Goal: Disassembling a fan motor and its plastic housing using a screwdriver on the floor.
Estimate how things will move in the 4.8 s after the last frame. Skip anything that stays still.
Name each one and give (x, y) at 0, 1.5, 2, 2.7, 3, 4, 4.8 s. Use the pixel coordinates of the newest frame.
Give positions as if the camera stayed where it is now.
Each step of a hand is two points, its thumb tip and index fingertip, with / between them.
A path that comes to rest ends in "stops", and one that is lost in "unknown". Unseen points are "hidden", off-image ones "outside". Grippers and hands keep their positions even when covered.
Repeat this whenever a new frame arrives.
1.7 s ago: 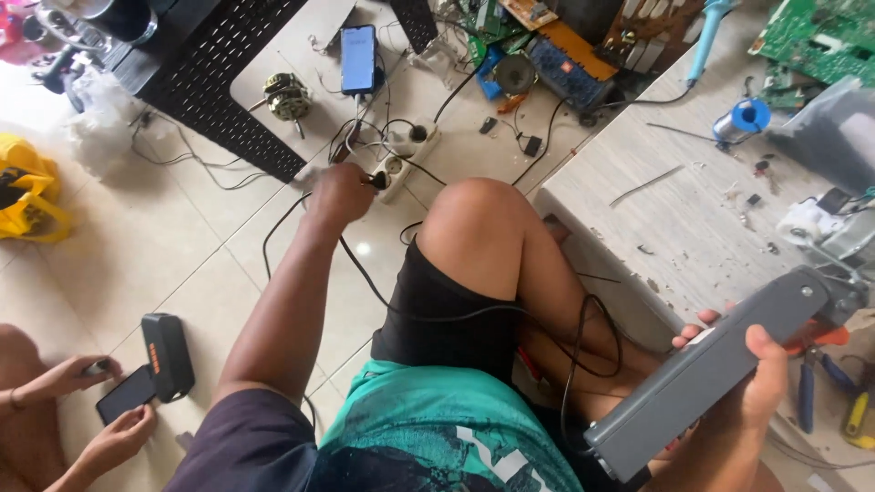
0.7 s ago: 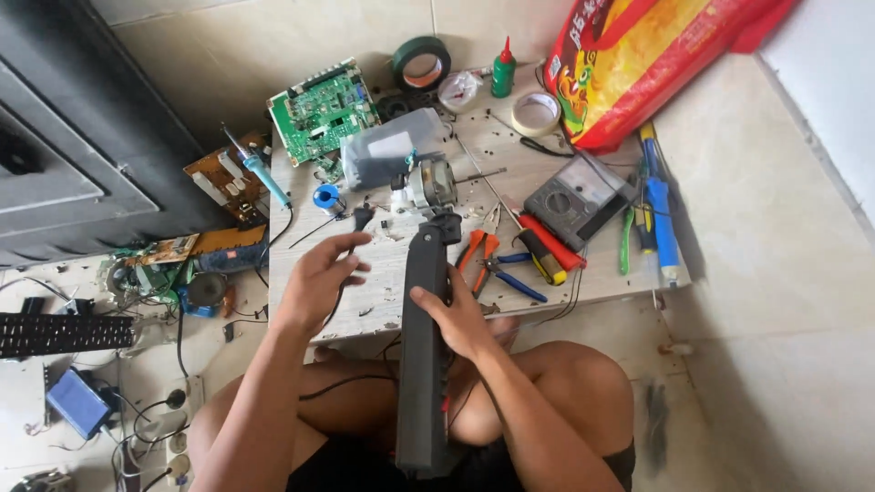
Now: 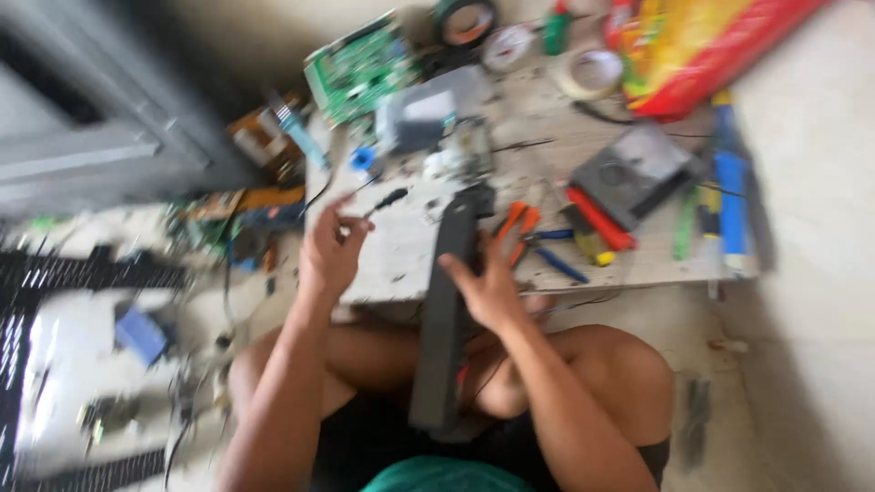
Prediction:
black power plug with cord: (394, 197) (186, 392) (201, 387) (216, 381) stops
left hand: (357, 224)/(355, 200) (184, 399)/(182, 407) (202, 389)/(205, 381) (200, 390)/(208, 383) (205, 392)/(209, 387) (207, 388)/(214, 390) (197, 393)/(207, 398)
right hand: (435, 249)/(476, 225) (438, 259)/(450, 253) (446, 258)/(458, 253) (439, 260)/(451, 250) (455, 256)/(463, 251) (456, 258)/(466, 246) (445, 264)/(459, 241)

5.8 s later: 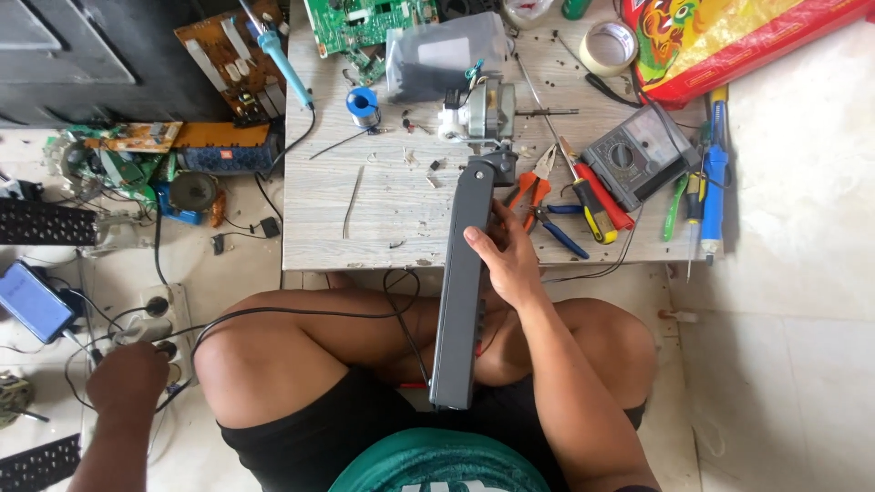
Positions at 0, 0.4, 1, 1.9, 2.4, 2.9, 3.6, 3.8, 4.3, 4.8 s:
gray fan housing with motor: (466, 254) (484, 261) (490, 263) (387, 141) (417, 157) (433, 195) (445, 153) (448, 152) (444, 152) (438, 153)
left hand: (163, 352)/(157, 359) (120, 343)/(103, 339) (554, 328)/(508, 277) (481, 261)/(439, 166) (502, 232)/(455, 134) (465, 162)/(419, 106) (477, 159)/(478, 120) (477, 148)/(483, 86) (469, 142)/(472, 54) (467, 146)/(469, 62)
right hand: (472, 229)/(485, 200) (490, 216)/(491, 202) (475, 251)/(504, 202) (446, 278)/(436, 218) (444, 295)/(466, 212) (457, 280)/(490, 199) (465, 282)/(474, 227) (465, 293)/(470, 240) (467, 280)/(476, 231) (468, 274)/(480, 230)

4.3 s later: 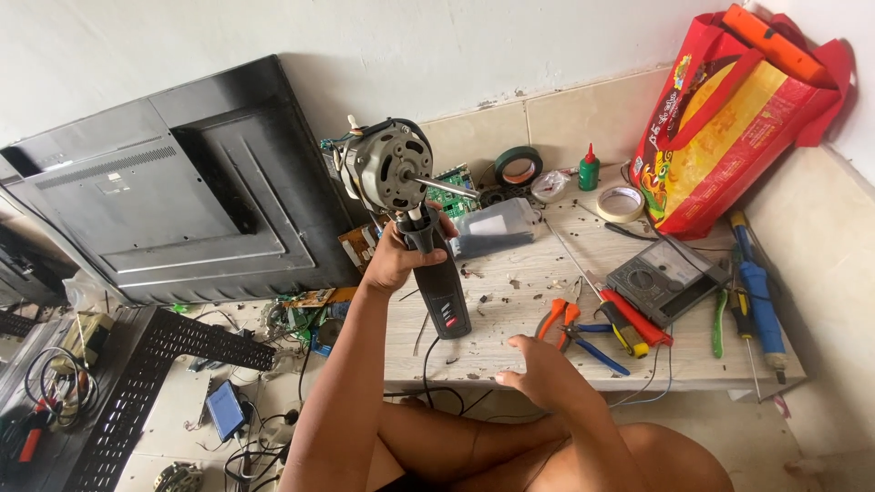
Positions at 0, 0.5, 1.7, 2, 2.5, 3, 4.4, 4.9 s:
gray fan housing with motor: (432, 262) (429, 263) (427, 267) (427, 268) (427, 266) (426, 266) (427, 306) (409, 303)
left hand: (444, 256)/(442, 215) (443, 258)/(441, 218) (443, 260)/(442, 233) (443, 260)/(443, 239) (441, 259)/(436, 218) (439, 258)/(434, 215) (421, 274)/(427, 254) (400, 276)/(410, 258)
right hand: (499, 379)/(510, 341) (502, 375)/(517, 341) (501, 380)/(513, 347) (500, 381)/(512, 346) (501, 383)/(512, 347) (499, 382)/(511, 346) (458, 417)/(470, 382) (443, 413)/(449, 379)

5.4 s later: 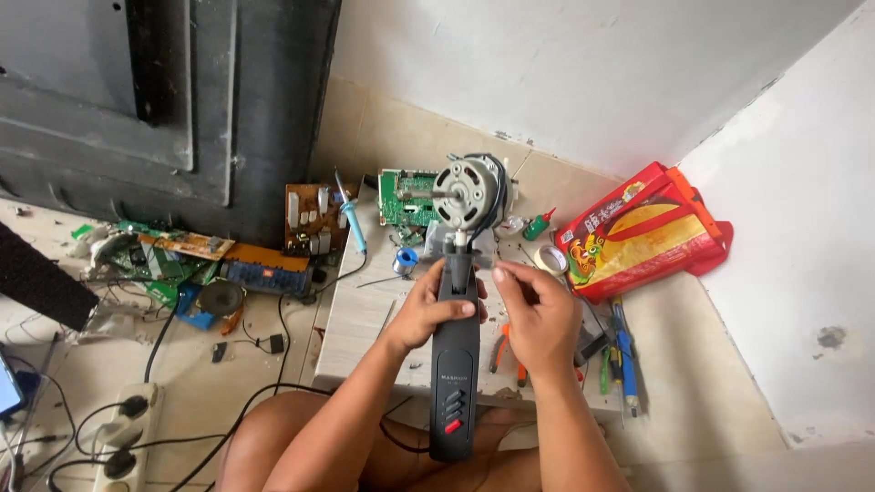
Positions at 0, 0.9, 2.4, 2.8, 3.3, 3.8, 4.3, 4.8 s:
gray fan housing with motor: (457, 325) (465, 332) (453, 319) (447, 317) stops
left hand: (477, 315)/(478, 271) (489, 324)/(482, 288) (465, 293)/(458, 272) (460, 287)/(451, 263) (457, 280)/(445, 256) (456, 281)/(443, 255) (458, 284)/(447, 262) (460, 285)/(449, 260)
right hand: (497, 273)/(500, 269) (501, 254)/(498, 257) (475, 418)/(478, 393) (456, 433)/(465, 397) (443, 437)/(463, 390) (447, 441)/(465, 404) (446, 447)/(461, 414) (445, 446)/(459, 414)

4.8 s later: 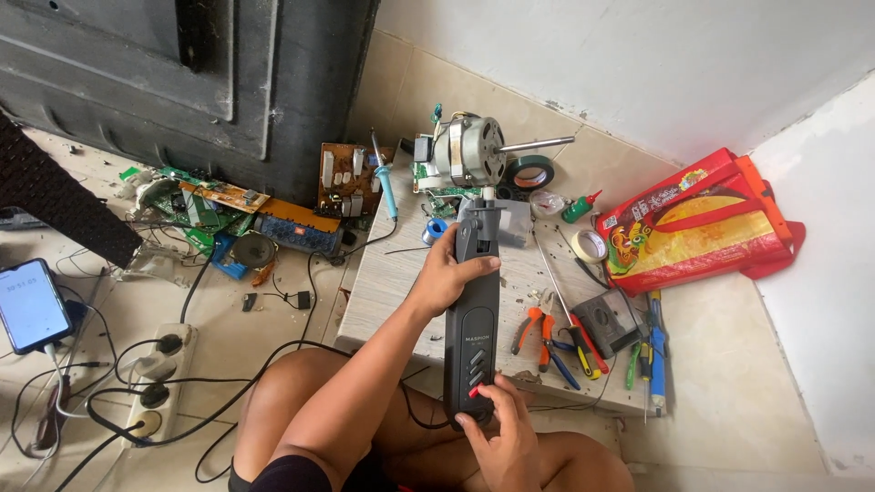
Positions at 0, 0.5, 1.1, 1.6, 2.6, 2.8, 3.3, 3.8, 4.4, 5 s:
gray fan housing with motor: (474, 290) (473, 291) (470, 291) (469, 288) (463, 289) (460, 286) (461, 278) (460, 281) (461, 290) (461, 290)
left hand: (495, 261)/(486, 233) (494, 262)/(484, 232) (493, 260)/(481, 232) (487, 259)/(468, 228) (480, 252)/(468, 231) (478, 250)/(465, 232) (484, 248)/(466, 234) (487, 251)/(468, 238) (481, 255)/(467, 234) (480, 255)/(467, 234)

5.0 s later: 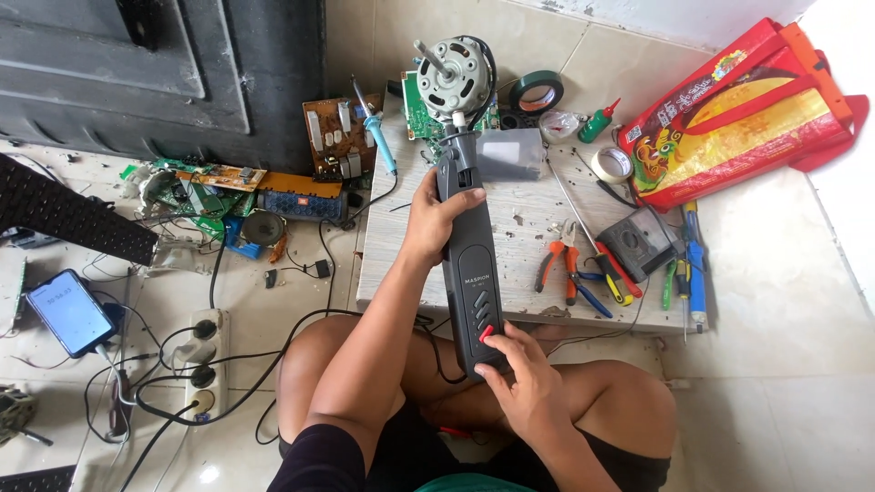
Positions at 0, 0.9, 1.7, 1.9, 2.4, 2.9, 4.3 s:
gray fan housing with motor: (468, 235) (467, 236) (467, 238) (468, 235) (466, 236) (468, 235) (535, 283)
left hand: (480, 194)/(466, 173) (481, 194)/(466, 176) (481, 194)/(466, 176) (481, 193)/(465, 175) (480, 193)/(466, 176) (480, 192)/(467, 173) (534, 235)/(527, 238)
right hand: (482, 368)/(487, 341) (481, 371)/(485, 341) (480, 371)/(485, 342) (480, 372)/(484, 341) (479, 372)/(483, 341) (481, 370)/(484, 340) (528, 321)/(538, 284)

